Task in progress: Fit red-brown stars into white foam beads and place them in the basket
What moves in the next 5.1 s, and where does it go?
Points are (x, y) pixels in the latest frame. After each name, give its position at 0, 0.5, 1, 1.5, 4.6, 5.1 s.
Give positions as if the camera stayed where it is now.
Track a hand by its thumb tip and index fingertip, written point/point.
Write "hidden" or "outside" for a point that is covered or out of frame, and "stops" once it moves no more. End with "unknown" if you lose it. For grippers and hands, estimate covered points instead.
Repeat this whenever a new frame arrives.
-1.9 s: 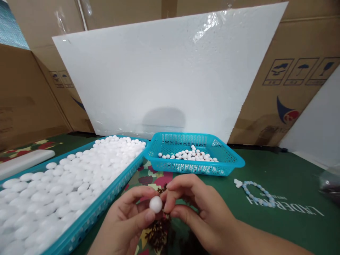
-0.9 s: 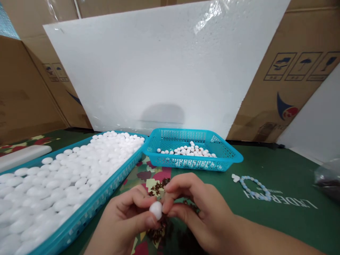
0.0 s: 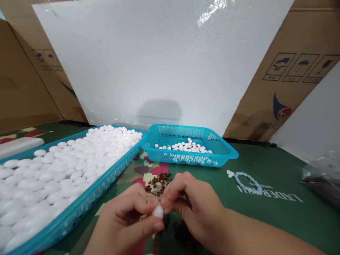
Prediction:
white foam bead: (158, 212) (151, 192) (155, 200) (156, 202) hidden hidden
left hand: (164, 216)/(155, 226) (154, 198)/(145, 189) (154, 204)/(149, 190) (158, 207)/(152, 201) unknown
right hand: (168, 199)/(170, 208) (156, 203)/(150, 182) (158, 210)/(159, 187) (157, 212)/(159, 196) (179, 177)/(165, 181) (158, 218)/(155, 211)

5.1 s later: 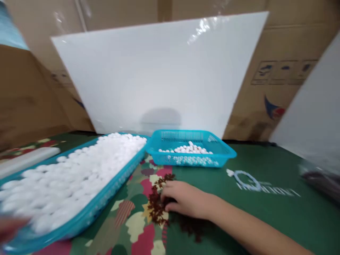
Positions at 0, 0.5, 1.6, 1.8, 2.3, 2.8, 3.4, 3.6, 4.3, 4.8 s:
white foam bead: hidden hidden (134, 190) (143, 191) (157, 184) (154, 186) (152, 192) (151, 194) (153, 198) (155, 203)
small red-brown star: hidden hidden hidden hidden hidden hidden (160, 189) (159, 192) (161, 195) (164, 200)
right hand: (164, 210)/(161, 205) (174, 208)/(169, 212) (171, 187)/(162, 195) (177, 184)/(171, 200) (167, 189)/(161, 201) (165, 188)/(162, 190) (164, 198)/(165, 186) (162, 199)/(165, 189) (163, 198)/(165, 192) (162, 201)/(167, 190)

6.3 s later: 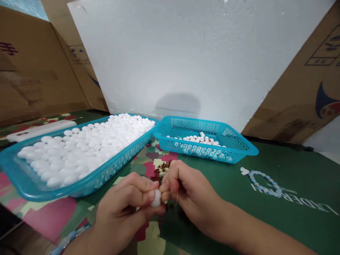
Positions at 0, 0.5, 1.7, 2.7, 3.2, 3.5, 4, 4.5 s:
white foam bead: (156, 198) (136, 207) hidden hidden hidden hidden hidden hidden
white foam bead: hidden hidden hidden hidden (162, 152) (158, 130) (166, 126) (158, 142)
left hand: (159, 201)/(158, 212) (138, 221)/(136, 201) (124, 164)/(137, 136) unknown
right hand: (165, 187)/(175, 195) (141, 216)/(164, 208) (154, 142)/(139, 142) (161, 186)/(160, 186) (176, 168)/(170, 169) (160, 173)/(158, 165) (166, 158)/(165, 150) (166, 184)/(162, 185)

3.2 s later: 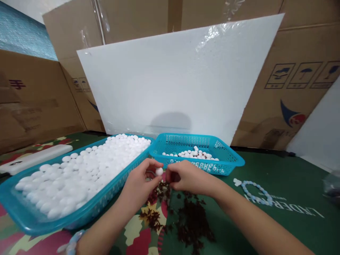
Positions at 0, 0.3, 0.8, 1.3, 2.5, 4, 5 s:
white foam bead: (159, 171) (155, 150) (163, 146) (155, 162) (155, 168) (152, 175) (154, 178)
small red-brown star: hidden hidden hidden hidden (166, 175) (157, 179) (159, 183)
left hand: (163, 173)/(162, 169) (160, 149)/(157, 148) (163, 143)/(163, 143) (160, 160)/(159, 159) (159, 172)/(158, 162) (157, 184)/(147, 174) (157, 185)/(154, 179)
right hand: (174, 186)/(169, 188) (159, 192)/(156, 185) (163, 177)/(162, 169) (166, 205)/(162, 206) (168, 176)/(166, 178) (158, 177)/(159, 180) (156, 176)/(163, 178)

